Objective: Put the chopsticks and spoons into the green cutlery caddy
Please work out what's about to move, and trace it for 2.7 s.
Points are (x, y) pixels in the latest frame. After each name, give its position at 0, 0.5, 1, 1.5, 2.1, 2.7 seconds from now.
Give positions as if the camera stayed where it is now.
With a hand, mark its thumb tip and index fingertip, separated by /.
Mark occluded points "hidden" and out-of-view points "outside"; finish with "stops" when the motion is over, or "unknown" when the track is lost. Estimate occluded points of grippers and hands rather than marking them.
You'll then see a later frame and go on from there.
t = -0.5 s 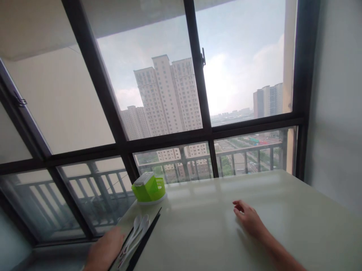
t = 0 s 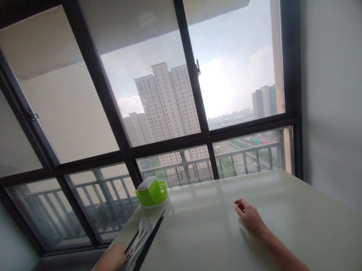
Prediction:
pair of black chopsticks: (148, 242) (154, 237) (159, 233) (174, 231) (195, 232) (198, 236)
pair of black chopsticks: (149, 242) (155, 237) (160, 233) (176, 233) (196, 232) (200, 236)
pair of black chopsticks: (150, 242) (156, 238) (161, 234) (178, 235) (200, 237) (203, 238)
right hand: (237, 207)/(235, 205) (238, 207)/(235, 205) (237, 207)/(234, 205) (236, 208)/(234, 207) (230, 206)/(229, 208) (205, 242)/(209, 251)

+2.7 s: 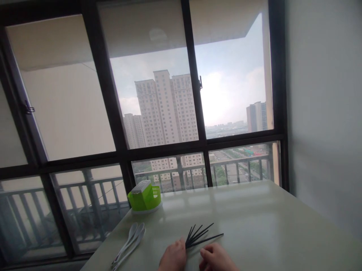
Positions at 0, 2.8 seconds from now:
pair of black chopsticks: (191, 242) (262, 237)
pair of black chopsticks: (193, 242) (263, 237)
pair of black chopsticks: (196, 244) (264, 237)
left hand: (180, 251)/(184, 249) (131, 246)/(132, 248)
right hand: (197, 249)/(200, 260) (239, 240)/(241, 241)

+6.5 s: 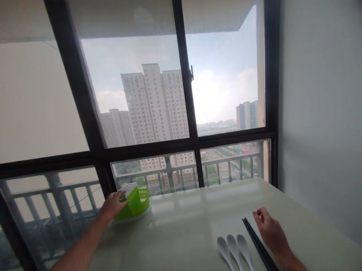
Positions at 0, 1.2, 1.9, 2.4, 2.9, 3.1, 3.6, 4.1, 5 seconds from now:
green cutlery caddy: (132, 204) (216, 201) (220, 200) stops
pair of black chopsticks: (258, 244) (258, 244) (258, 244) (258, 246) (258, 246) (259, 247) (212, 227) (198, 223) (198, 219)
left hand: (127, 199)/(125, 192) (214, 200)/(217, 186) (199, 214)/(198, 204) (189, 224)/(188, 223) (192, 225)/(192, 228) (193, 225)/(192, 229) (200, 231)/(203, 230) (203, 237)/(205, 238) (203, 236)/(203, 233)
right hand: (255, 213)/(257, 217) (250, 217)/(251, 222) (251, 220)/(254, 228) (261, 241)/(264, 241) (261, 242)/(263, 241) (263, 242)/(263, 242) (216, 217)/(217, 218) (200, 224)/(199, 223) (200, 196)/(203, 201)

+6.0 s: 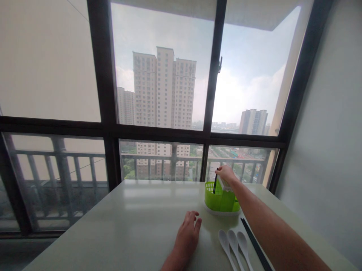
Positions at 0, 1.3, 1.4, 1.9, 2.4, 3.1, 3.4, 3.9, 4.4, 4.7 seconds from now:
pair of black chopsticks: (256, 244) (254, 240) (254, 240) (255, 243) (255, 228) (211, 214) (224, 172) (214, 181) stops
left hand: (199, 218)/(200, 217) (200, 218)/(202, 224) (200, 218)/(202, 224) (200, 219)/(202, 225) (203, 221)/(204, 226) (207, 230)/(209, 232) (201, 219)/(202, 214) (202, 221)/(203, 222) stops

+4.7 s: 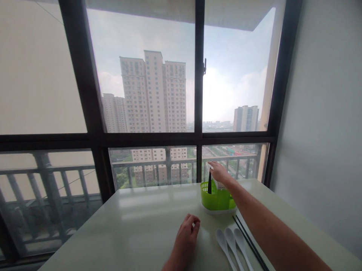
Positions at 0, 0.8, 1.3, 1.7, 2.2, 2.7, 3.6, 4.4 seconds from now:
pair of black chopsticks: (249, 242) (256, 242) (250, 229) (215, 231) (216, 227) (204, 220) (206, 220) (207, 180)
left hand: (199, 222)/(201, 226) (199, 223)/(200, 227) (204, 227)/(204, 231) (216, 253)/(215, 234) (204, 244)/(209, 241) (206, 225)/(206, 227) (205, 237)/(206, 240) (196, 221)/(196, 215)
right hand: (212, 168)/(209, 164) (254, 240)/(254, 238) (247, 222)/(248, 225) (214, 224)/(214, 225) (212, 218)/(213, 224) (202, 218)/(203, 219) (206, 207)/(208, 210) (207, 168)/(207, 170)

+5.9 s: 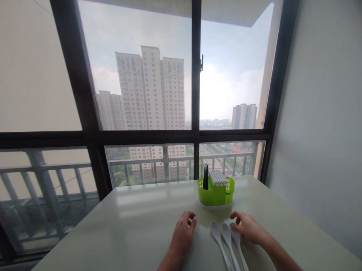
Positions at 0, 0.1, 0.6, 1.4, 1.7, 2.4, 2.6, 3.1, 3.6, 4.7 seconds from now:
white spoon: (238, 241) (238, 241) (231, 186) (211, 188) (210, 189) (210, 189) (210, 189) hidden hidden hidden
white spoon: (228, 240) (228, 240) (228, 240) (228, 240) (228, 240) (231, 236) (231, 209) (213, 186) (210, 187) hidden
white spoon: (218, 238) (218, 238) (218, 238) (218, 238) (218, 238) (218, 238) (218, 238) (218, 238) (218, 238) (210, 180)
left hand: (194, 219)/(196, 219) (194, 219)/(195, 219) (194, 220)/(196, 222) (195, 221)/(196, 227) (195, 221)/(196, 227) (195, 221)/(195, 226) (196, 221)/(193, 231) (194, 221)/(192, 233) stops
right hand: (234, 224)/(232, 220) (234, 227)/(230, 223) (236, 174)/(235, 175) (213, 189)/(207, 190) (217, 191)/(209, 188) (230, 224)/(225, 224) (232, 192)/(230, 193) (210, 181)/(207, 182) (212, 191)/(205, 186) (218, 173)/(214, 173)

